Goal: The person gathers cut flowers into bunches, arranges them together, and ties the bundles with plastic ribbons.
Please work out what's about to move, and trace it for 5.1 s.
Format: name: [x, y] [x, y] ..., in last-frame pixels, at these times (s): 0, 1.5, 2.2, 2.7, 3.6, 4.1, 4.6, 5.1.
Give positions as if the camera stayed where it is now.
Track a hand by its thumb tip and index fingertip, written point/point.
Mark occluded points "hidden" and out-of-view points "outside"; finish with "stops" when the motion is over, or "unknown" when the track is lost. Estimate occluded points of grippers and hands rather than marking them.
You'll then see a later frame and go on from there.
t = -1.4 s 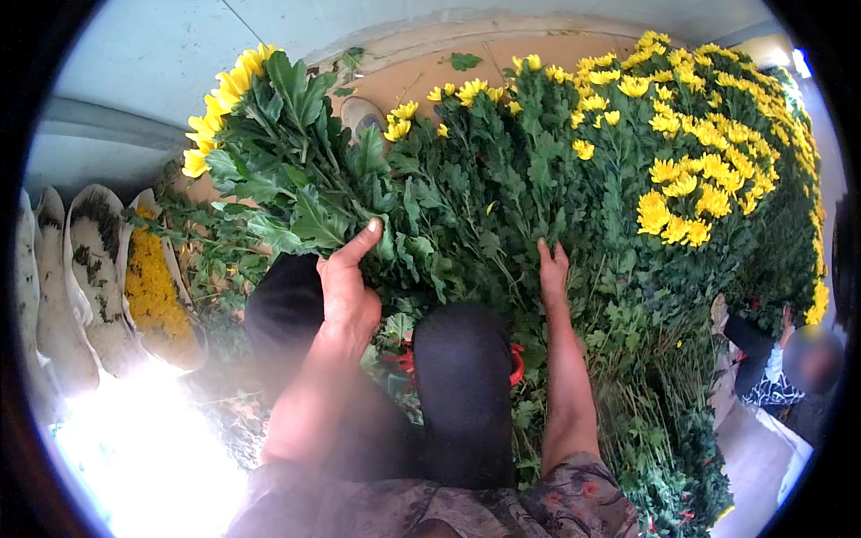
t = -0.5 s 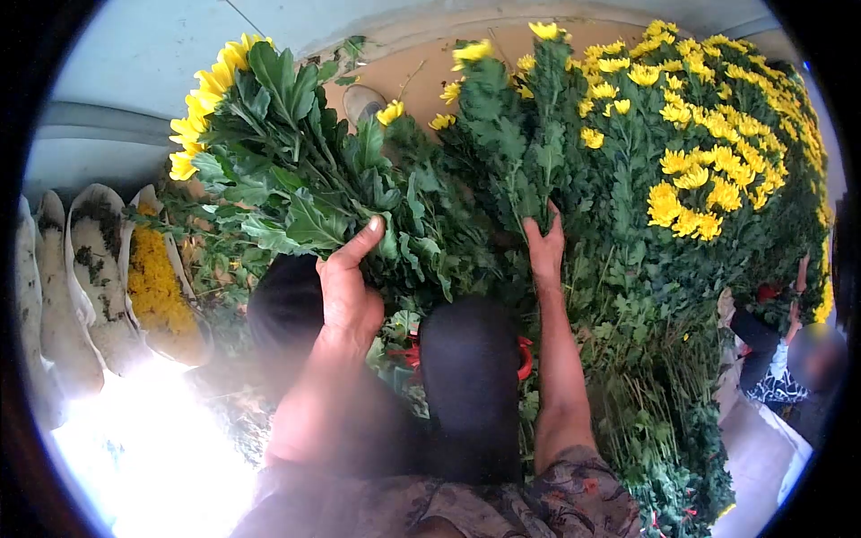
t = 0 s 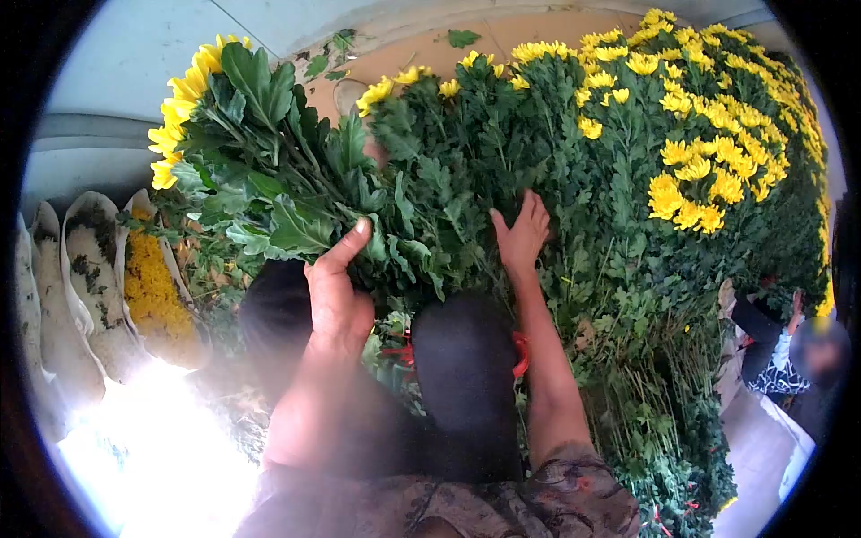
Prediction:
bunch of yellow chrysanthemums: [288, 172] [286, 172] [286, 175] [284, 177] [319, 147] [344, 151] [331, 159] [246, 210]
left hand: [362, 227]/[351, 208] [366, 229]/[354, 210] [365, 231]/[353, 213] [365, 231]/[353, 213] [397, 202]/[375, 185] [414, 218]/[405, 191] [423, 232]/[398, 195] [272, 209]/[280, 186]
right hand: [488, 215]/[520, 192] [502, 199]/[519, 177] [534, 192]/[541, 189] [491, 209]/[504, 201] [525, 238]/[529, 207] [459, 263]/[461, 240] [443, 290]/[437, 258] [515, 225]/[520, 223]

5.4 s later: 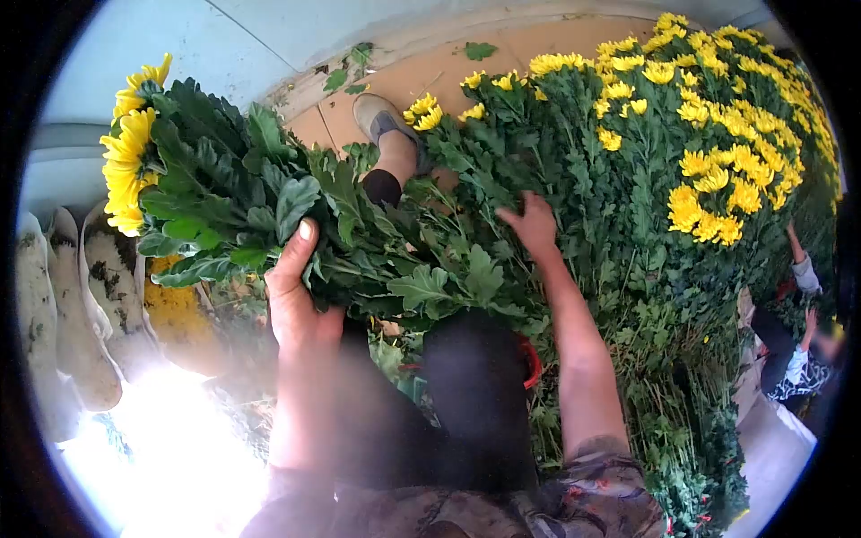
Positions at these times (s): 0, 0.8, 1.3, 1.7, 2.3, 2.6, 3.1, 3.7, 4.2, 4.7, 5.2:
bunch of yellow chrysanthemums: [269, 215] [264, 204] [272, 164] [282, 145] [275, 146] [265, 178] [281, 190] [289, 189] [287, 190] stops
left hand: [298, 222]/[310, 202] [307, 221]/[325, 199] [358, 225]/[340, 174] [370, 239]/[352, 199] [378, 247]/[359, 204] [341, 245]/[321, 207] [314, 221]/[326, 207] [317, 217]/[330, 205] [321, 218]/[331, 205] [317, 218]/[327, 201] [330, 226]/[324, 205]
right hand: [504, 212]/[525, 197] [514, 207]/[512, 206] [475, 254]/[478, 208] [443, 270]/[434, 223] [393, 221]/[403, 164] [453, 222]/[469, 168] [529, 230]/[529, 231] [588, 211]/[602, 206] [569, 200]/[583, 196] [546, 213]/[567, 186] [569, 206]/[596, 186]

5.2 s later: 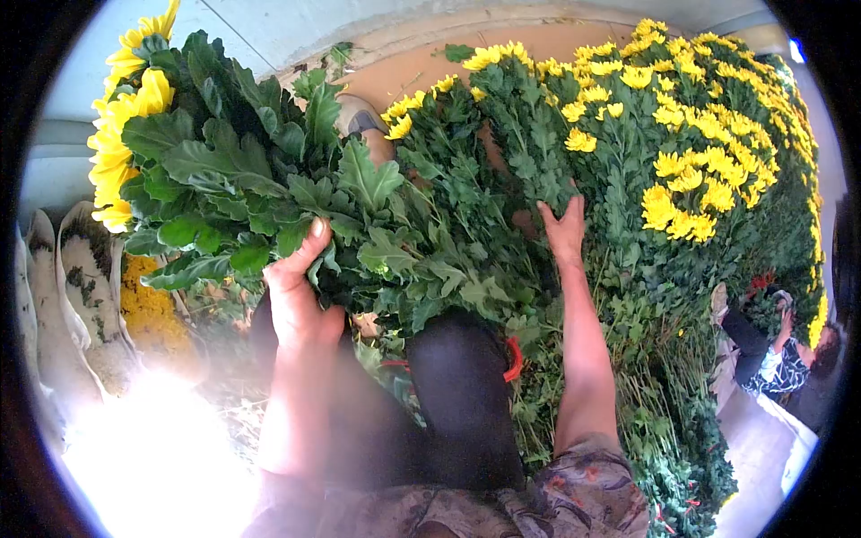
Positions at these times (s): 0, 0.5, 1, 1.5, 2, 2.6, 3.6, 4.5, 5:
bunch of yellow chrysanthemums: [272, 195] [269, 195] [268, 194] [243, 164] [297, 154] [274, 152] [250, 196] outside [495, 463]
left hand: [318, 227]/[310, 206] [302, 223]/[310, 206] [315, 223]/[307, 201] [329, 212]/[326, 199] [333, 204]/[327, 190] [340, 244]/[327, 183] [315, 265]/[322, 214] unknown
right hand: [545, 206]/[572, 187] [511, 204]/[530, 195] [498, 223]/[522, 199] [576, 236]/[594, 207] [455, 302]/[457, 265] [417, 319]/[431, 259] [539, 359]/[550, 289] outside outside

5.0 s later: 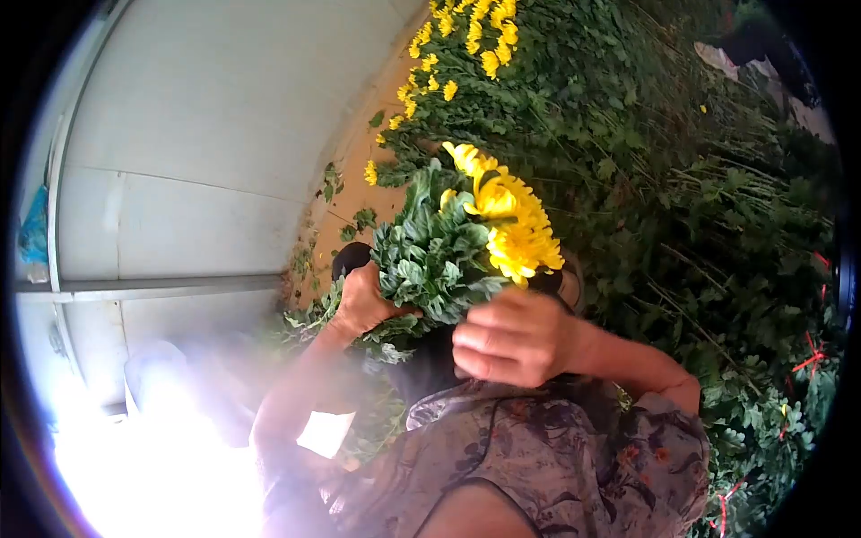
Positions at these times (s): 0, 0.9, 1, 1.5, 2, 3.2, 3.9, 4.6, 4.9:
bunch of yellow chrysanthemums: [437, 256] [445, 266] [444, 248] [466, 224] [467, 231] [475, 225] [485, 206] [421, 246] [459, 217]
left hand: [417, 312]/[390, 271] [407, 304]/[398, 264] [403, 285]/[400, 257] [410, 279]/[404, 229] [410, 272]/[399, 239] [408, 259]/[419, 246] [393, 312]/[436, 240] [402, 307]/[393, 265] [410, 295]/[399, 259]
right hand: [482, 350]/[480, 338] [544, 373]/[544, 321] [520, 369]/[515, 360] [477, 293]/[458, 273] [479, 296]/[451, 273] [472, 299]/[445, 284] [427, 261]/[395, 225] [577, 273]/[566, 142] [570, 200]/[503, 102]

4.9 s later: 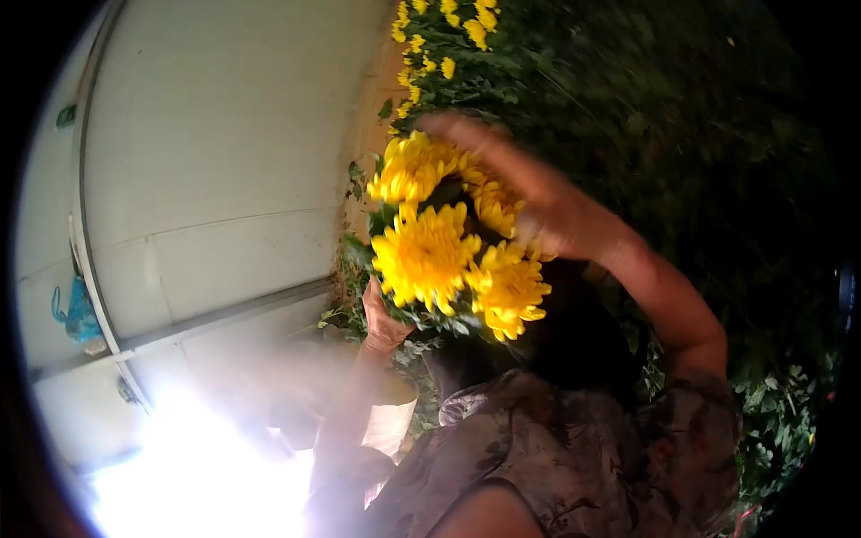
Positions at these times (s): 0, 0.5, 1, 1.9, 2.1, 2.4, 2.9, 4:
bunch of yellow chrysanthemums: [441, 249] [378, 284] [412, 296] [466, 230] [472, 204] [432, 202] [369, 224] [352, 246]
left hand: [425, 312]/[407, 280] [398, 342]/[349, 309] [411, 348]/[347, 316] [462, 302]/[429, 245] [459, 305]/[442, 262] [455, 334]/[436, 265] [380, 351]/[391, 314] [399, 345]/[383, 307]
right hand: [512, 278]/[439, 123] [403, 343]/[382, 253] [430, 290]/[430, 246] [512, 165]/[485, 154] [520, 208]/[501, 190] [437, 227]/[429, 222] [407, 225]/[413, 204] [553, 166]/[548, 168]

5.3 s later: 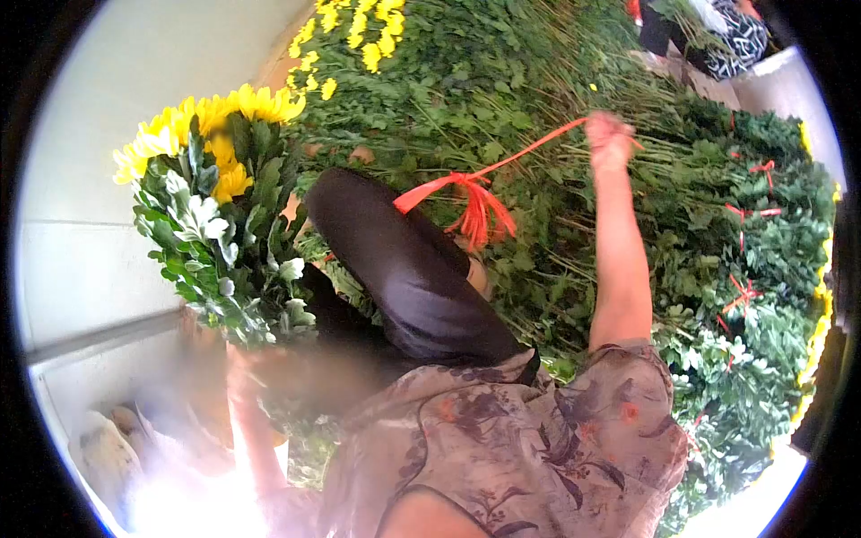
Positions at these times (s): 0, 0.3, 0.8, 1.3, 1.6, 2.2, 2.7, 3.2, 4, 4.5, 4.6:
bunch of yellow chrysanthemums: [235, 249] [219, 269] [277, 279] [290, 333] [294, 329] [303, 324] [303, 324] [303, 324] [306, 338] [315, 326] [316, 325]
red plastic ribbon strip: [558, 132] [427, 120] [330, 325] [285, 251] [284, 268] [299, 288] [307, 298] [299, 279] [289, 297] [311, 312] [316, 309]
left hand: [272, 352]/[257, 317] [236, 372]/[231, 341] [285, 333]/[267, 278] [331, 290]/[306, 271] [317, 277]/[311, 277] [280, 270]/[289, 266] [285, 285]/[286, 277] [281, 272]/[271, 267] [264, 261]/[276, 272] [278, 268]/[286, 280] [305, 282]/[301, 288]
right hand: [627, 123]/[607, 117] [393, 130]/[366, 147] [314, 339]/[348, 343] [279, 173]/[279, 216] [268, 266]/[284, 250] [283, 250]/[288, 259] [303, 273]/[304, 266] [294, 263]/[286, 258] [314, 314]/[315, 307] [334, 323]/[342, 319] [323, 300]/[339, 309]

